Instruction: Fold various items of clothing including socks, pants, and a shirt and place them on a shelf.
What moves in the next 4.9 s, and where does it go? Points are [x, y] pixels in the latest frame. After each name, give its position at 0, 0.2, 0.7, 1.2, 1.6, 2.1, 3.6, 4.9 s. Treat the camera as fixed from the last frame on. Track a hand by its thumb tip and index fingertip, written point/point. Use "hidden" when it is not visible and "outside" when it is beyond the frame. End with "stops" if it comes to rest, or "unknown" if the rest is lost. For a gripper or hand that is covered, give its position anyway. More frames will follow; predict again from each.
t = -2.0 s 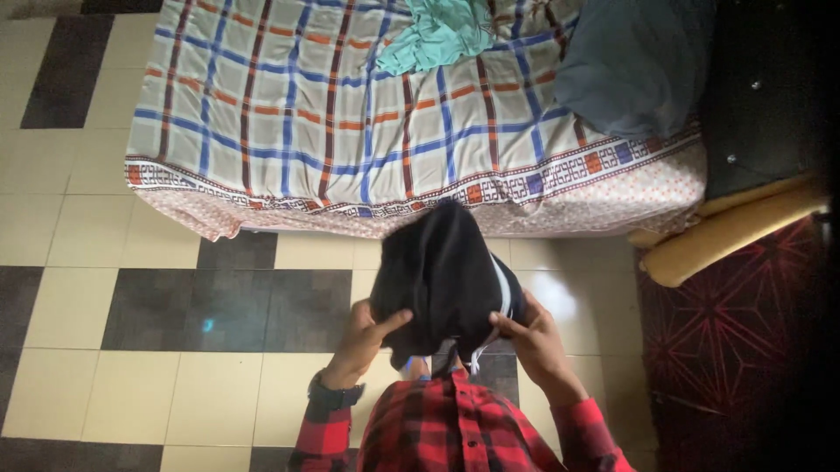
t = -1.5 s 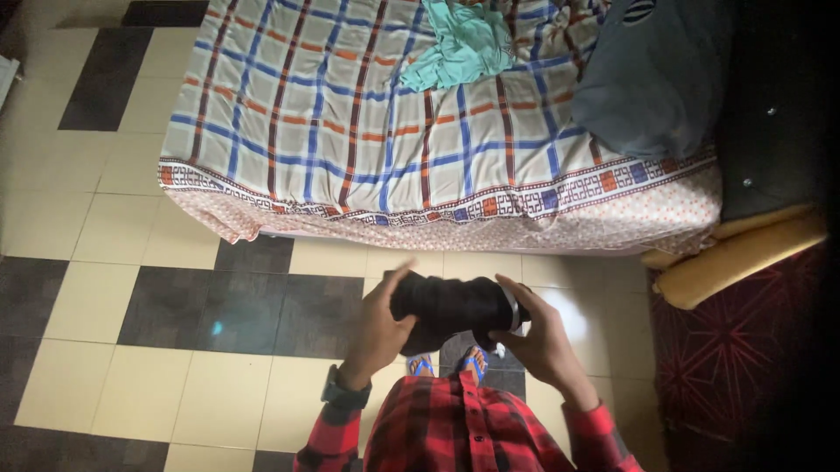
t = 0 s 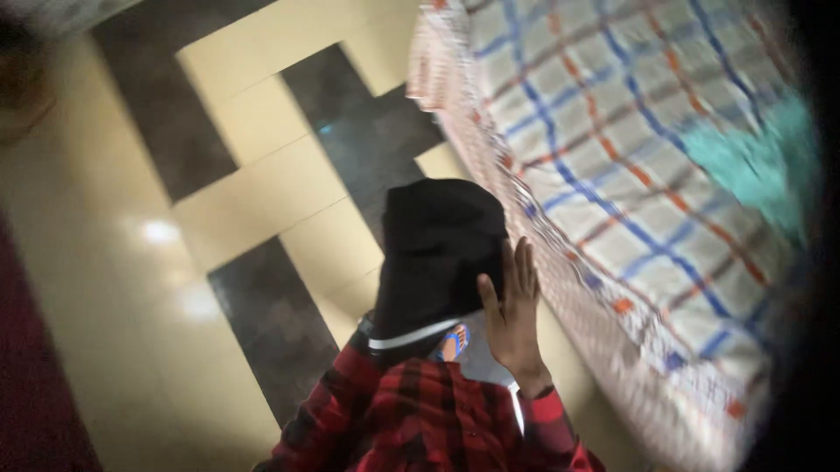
black garment with white stripe: [437, 269] [387, 262] [221, 254] outside outside outside outside outside
left hand: [476, 248]/[445, 191] [457, 252]/[420, 212] [281, 229]/[248, 227] [65, 185]/[111, 181] outside outside outside outside
right hand: [478, 278]/[502, 242] [439, 249]/[452, 211] [294, 202]/[290, 183] [133, 134]/[128, 143] [1, 81]/[10, 77] outside outside outside

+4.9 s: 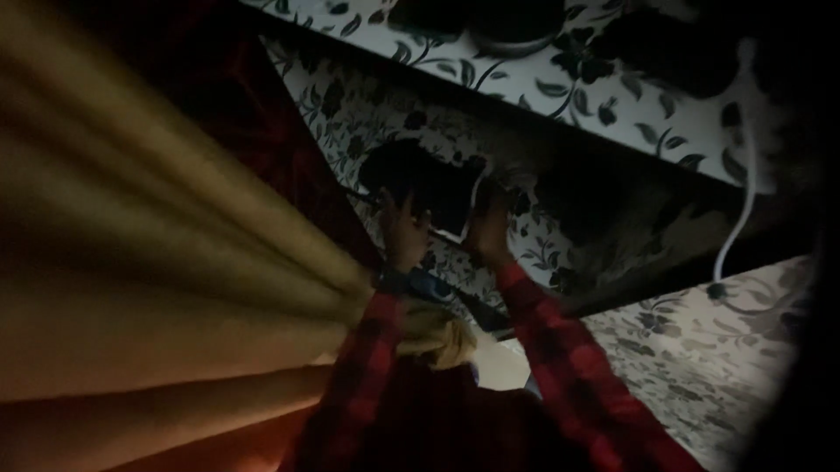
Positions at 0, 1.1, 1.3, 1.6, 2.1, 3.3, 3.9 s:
black garment with white stripe: [424, 184] [406, 294] [406, 294] hidden hidden hidden hidden
left hand: [419, 207]/[406, 189] [533, 410]/[546, 381] [569, 470]/[589, 436] outside outside unknown
right hand: [475, 209]/[474, 211] [609, 453]/[590, 411] outside outside outside unknown

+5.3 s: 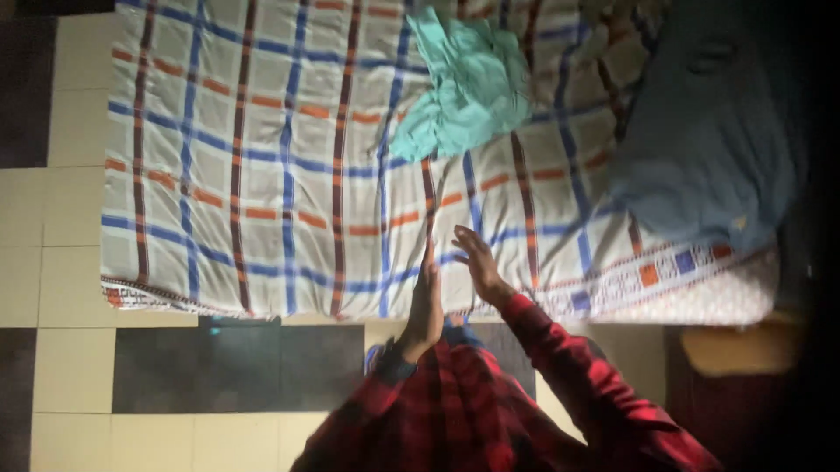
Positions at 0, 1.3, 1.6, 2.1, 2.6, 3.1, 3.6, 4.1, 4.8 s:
mint green T-shirt: [465, 87] [427, 190] [432, 221] [433, 325] [464, 414] outside outside outside outside
left hand: [429, 269]/[427, 240] [442, 233]/[437, 232] [434, 272]/[433, 258] [426, 400]/[423, 370] [349, 460]/[348, 447] outside outside outside outside
right hand: [469, 236]/[457, 226] [471, 297]/[476, 284] [504, 287]/[500, 268] [482, 413]/[468, 396] outside outside outside outside outside

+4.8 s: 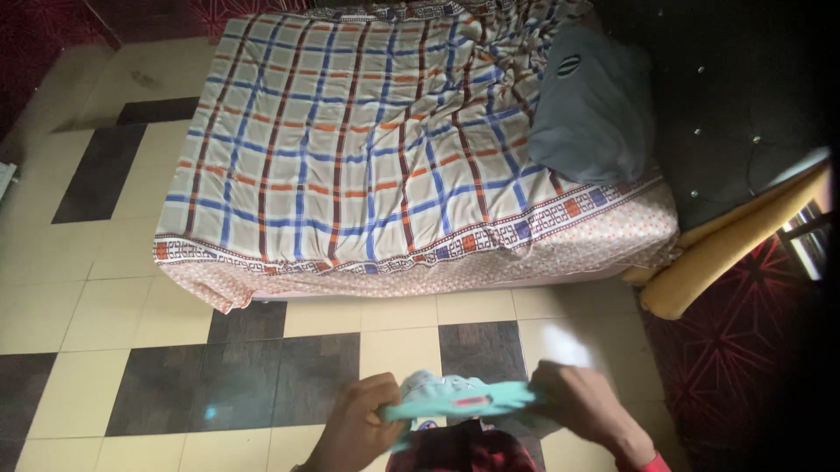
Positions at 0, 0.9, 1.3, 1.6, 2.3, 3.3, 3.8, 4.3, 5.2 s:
mint green T-shirt: [455, 397] [466, 344] [448, 330] [439, 338] [435, 310] [447, 334] [487, 342] [460, 331] [478, 354]
left hand: [404, 420]/[390, 412] [371, 336]/[380, 318] [390, 336]/[392, 317] [352, 332]/[357, 309] [398, 234]/[425, 202] [378, 304]/[410, 299] [431, 331]/[435, 307] [446, 320]/[461, 285] [447, 372]/[451, 375]
right hand: [532, 409]/[535, 389] [552, 326]/[551, 309] [568, 303]/[561, 282] [559, 324]/[550, 302] [447, 222]/[437, 192] [493, 331]/[486, 327] [571, 365]/[557, 343] [479, 365]/[467, 340] [529, 338]/[514, 337]

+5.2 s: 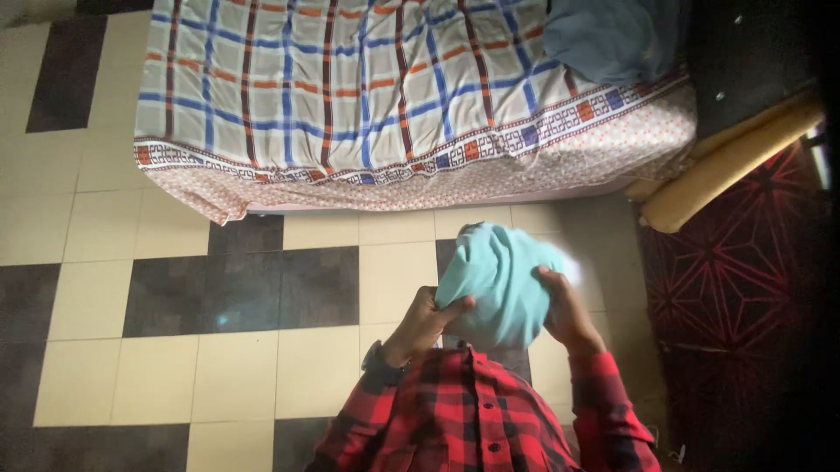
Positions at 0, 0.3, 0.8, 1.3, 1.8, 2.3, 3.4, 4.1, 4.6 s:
mint green T-shirt: [499, 286] [511, 303] [488, 247] [492, 285] [483, 288] [483, 302] [391, 332] [215, 448] outside
left hand: [471, 303]/[473, 306] [476, 302]/[453, 317] [478, 235]/[475, 196] [442, 284]/[455, 280] [459, 298]/[458, 281] [471, 268]/[465, 240] [392, 352]/[382, 334] [252, 458]/[245, 443] outside
right hand: [550, 271]/[533, 270] [601, 257]/[573, 261] [552, 236]/[503, 226] [529, 271]/[504, 273] [525, 306]/[509, 298] [543, 261]/[505, 242] [434, 242]/[414, 267] [268, 363]/[275, 372] [141, 418]/[164, 432]

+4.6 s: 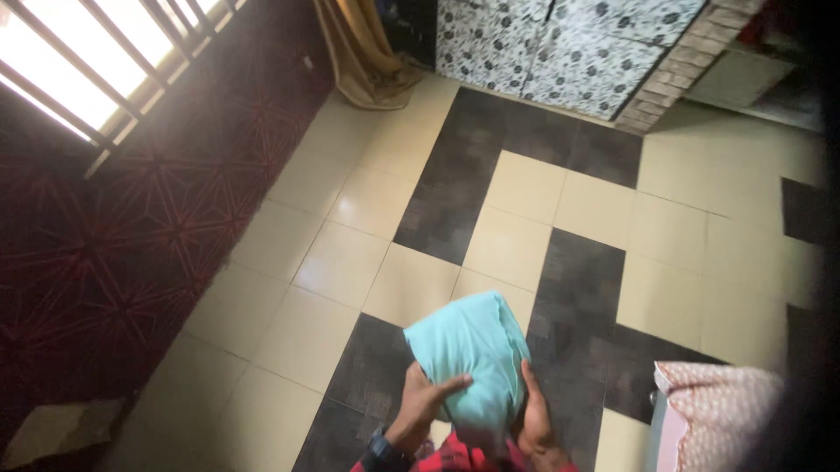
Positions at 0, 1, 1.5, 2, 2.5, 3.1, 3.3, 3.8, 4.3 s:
mint green T-shirt: [472, 363] [407, 98] [428, 55] [402, 55] [406, 14] outside outside outside outside
left hand: [469, 381]/[461, 360] [406, 119]/[400, 115] [414, 76]/[413, 74] [343, 67]/[359, 78] [371, 10]/[363, 4] [438, 22]/outside [435, 6]/outside outside [397, 5]/outside
right hand: [525, 368]/[494, 365] [441, 142]/[426, 149] [453, 103]/[445, 110] [429, 77]/[433, 78] [434, 62]/[441, 39] [446, 0]/outside [444, 13]/outside outside [433, 6]/outside

